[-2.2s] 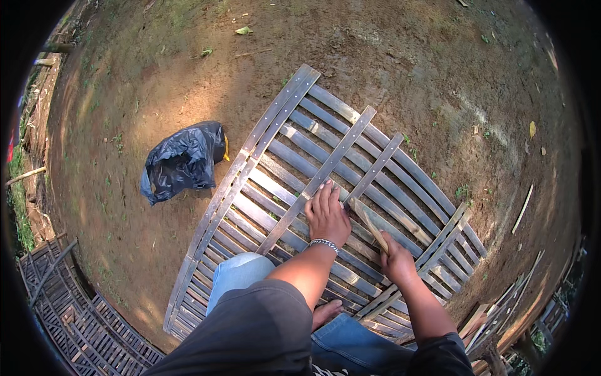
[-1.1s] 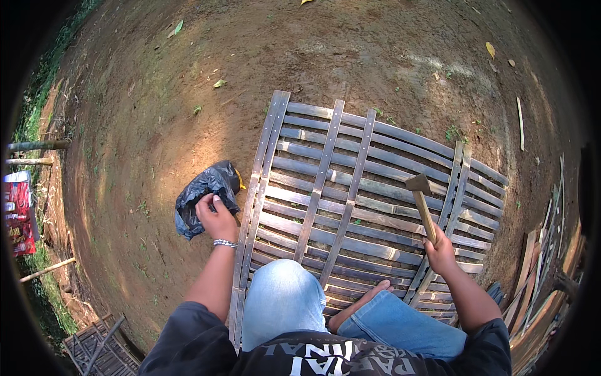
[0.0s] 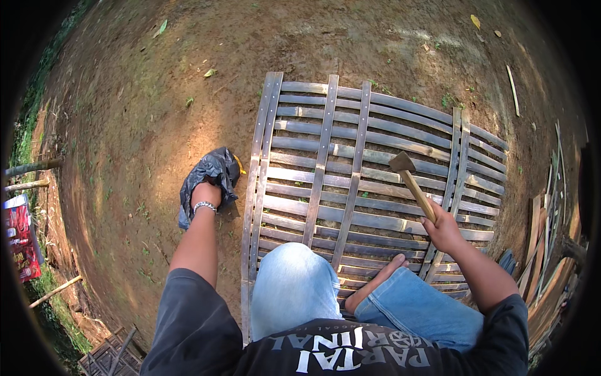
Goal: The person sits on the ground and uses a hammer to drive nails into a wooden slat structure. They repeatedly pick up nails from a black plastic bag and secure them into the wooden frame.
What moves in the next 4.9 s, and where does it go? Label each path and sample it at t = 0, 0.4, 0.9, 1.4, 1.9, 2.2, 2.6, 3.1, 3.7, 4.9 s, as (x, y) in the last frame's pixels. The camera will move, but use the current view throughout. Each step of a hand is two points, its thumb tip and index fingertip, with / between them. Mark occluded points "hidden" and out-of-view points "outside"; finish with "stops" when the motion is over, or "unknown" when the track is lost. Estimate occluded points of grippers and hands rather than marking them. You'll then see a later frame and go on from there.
wooden-handled hatchet: (413, 186) (403, 192) (403, 197) (405, 197) (393, 182) (382, 176) (363, 179) (363, 177) (349, 176) (352, 179)
small metal nail: hidden hidden hidden (207, 191) (317, 165) (321, 161) (323, 165) stops
left hand: (213, 186)/(211, 187) (211, 178)/(213, 179) (214, 182)/(213, 182) (209, 197)/(208, 193) (316, 165)/(314, 164) (321, 163)/(318, 162) (322, 167)/(321, 167) stops
right hand: (423, 220)/(424, 197) (419, 226)/(418, 203) (419, 232)/(418, 208) (420, 234)/(419, 210) (407, 221)/(407, 196) (391, 217)/(393, 191) (369, 217)/(373, 194) (369, 213)/(371, 190) (371, 208)/(366, 185) (377, 206)/(371, 186)

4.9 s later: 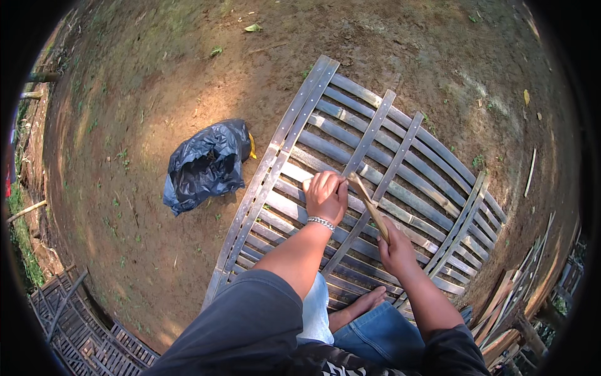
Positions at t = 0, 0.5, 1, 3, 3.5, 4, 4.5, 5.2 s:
wooden-handled hatchet: (367, 201) (401, 155) (398, 165) (371, 198) (372, 198) (433, 220) (452, 248) (441, 250)
small metal nail: (345, 180) (344, 179) (340, 185) (346, 173) (349, 174) (332, 168) (329, 167) (323, 169)
left hand: (344, 183)/(342, 182) (342, 184)/(340, 179) (337, 189)/(336, 182) (345, 180)/(342, 177) (346, 179)/(342, 175) (334, 169)/(328, 170) (332, 169)/(326, 170) (325, 171)/(321, 171)
right hand: (381, 237)/(383, 215) (386, 190)/(395, 175) (382, 195)/(394, 182) (382, 233)/(384, 209) (384, 234)/(386, 209) (424, 258)/(435, 236) (425, 264)/(434, 266) (423, 268)/(432, 265)

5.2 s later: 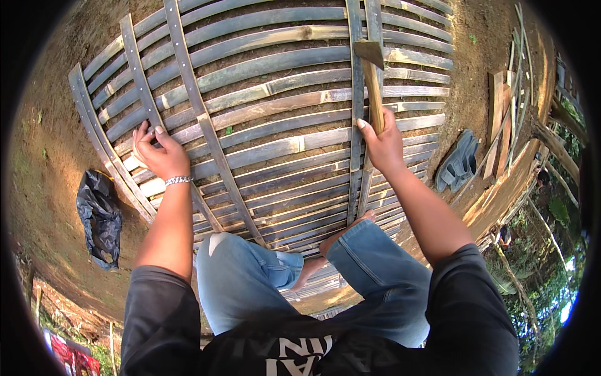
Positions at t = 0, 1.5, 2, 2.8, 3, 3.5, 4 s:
wooden-handled hatchet: (372, 85) (215, 109) (202, 108) (207, 94) (213, 61) (200, 104) (203, 95)
left hand: (159, 128)/(154, 133) (169, 127)/(142, 127) (167, 126)/(137, 130) (170, 121)/(143, 125) (168, 125)/(142, 128) stops
right hand: (359, 120)/(373, 108) (253, 149)/(244, 121) (247, 130)/(227, 107) (251, 117)/(233, 96) (241, 128)/(218, 104) (245, 124)/(226, 105) (244, 126)/(227, 105)

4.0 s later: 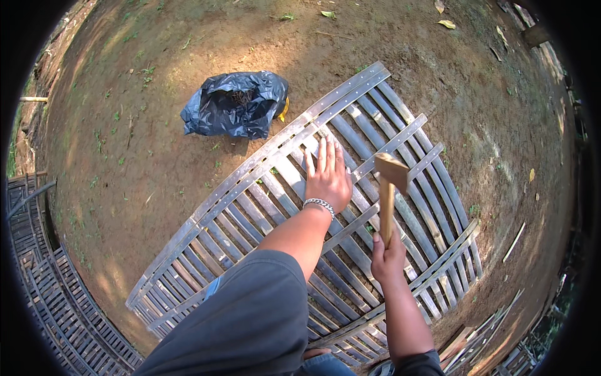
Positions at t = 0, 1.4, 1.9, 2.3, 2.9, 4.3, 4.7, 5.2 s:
wooden-handled hatchet: (387, 198) (371, 270) (373, 269) (371, 267) (370, 268) (381, 230) (387, 227) (396, 234)
small metal nail: hidden hidden hidden hidden (345, 183) (374, 201) stops
left hand: (345, 173)/(335, 144) (267, 115)/(263, 108) (251, 98)/(250, 95) (252, 92)/(245, 92) (342, 177)/(340, 170) (371, 202)/(372, 199) stops
right hand: (377, 236)/(386, 218) (343, 285)/(350, 281) (344, 285)/(352, 281) (342, 284)/(355, 280) (342, 284)/(352, 278) (368, 265)/(381, 249) (376, 265)/(391, 247) (380, 265)/(396, 249)

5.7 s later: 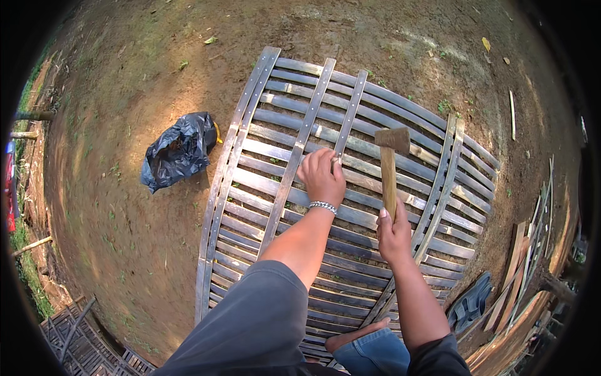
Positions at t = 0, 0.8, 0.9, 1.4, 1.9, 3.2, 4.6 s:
wooden-handled hatchet: (389, 171) (368, 173) (358, 174) (378, 160) (430, 185) (395, 183) (386, 203)
left hand: (337, 164)/(332, 154) (306, 171)/(281, 162) unknown
right hand: (383, 210)/(389, 193) (381, 207)/(379, 182) (380, 203)/(377, 181) (388, 194)/(388, 174) (392, 205)/(393, 184) (403, 212)/(401, 191) (412, 182)/(406, 175)

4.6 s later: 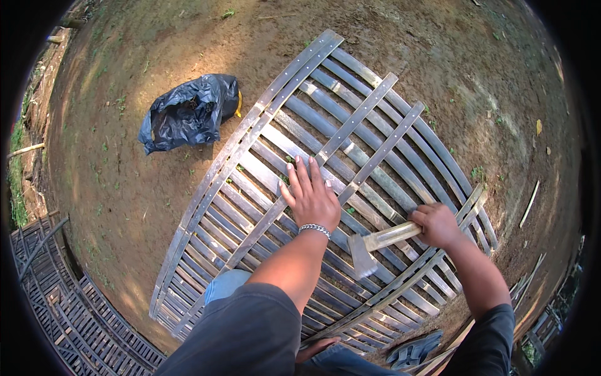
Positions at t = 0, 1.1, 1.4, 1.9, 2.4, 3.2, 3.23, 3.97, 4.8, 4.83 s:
wooden-handled hatchet: (383, 239) (397, 206) (371, 206) (371, 205) (370, 253) (365, 256) (364, 256) (363, 257) (346, 250) (346, 250)
small metal nail: hidden hidden hidden hidden hidden hidden hidden (270, 210) (305, 274) (304, 274)
left hand: (325, 185)/(308, 160) (323, 184)/(307, 159) (323, 182)/(307, 157) (325, 180)/(311, 155) (325, 175)/(308, 150) (201, 100)/(202, 98) (200, 100)/(202, 98) (270, 221)/(272, 216) (299, 273)/(302, 271) (298, 275)/(301, 272)
right hand: (415, 230)/(414, 222) (384, 242)/(394, 228) (371, 242)/(379, 228) (372, 242)/(379, 230) (346, 278)/(353, 274) (331, 271)/(340, 272) (331, 272)/(340, 272) (329, 275)/(341, 267) (304, 274)/(322, 261) (304, 275)/(321, 262)

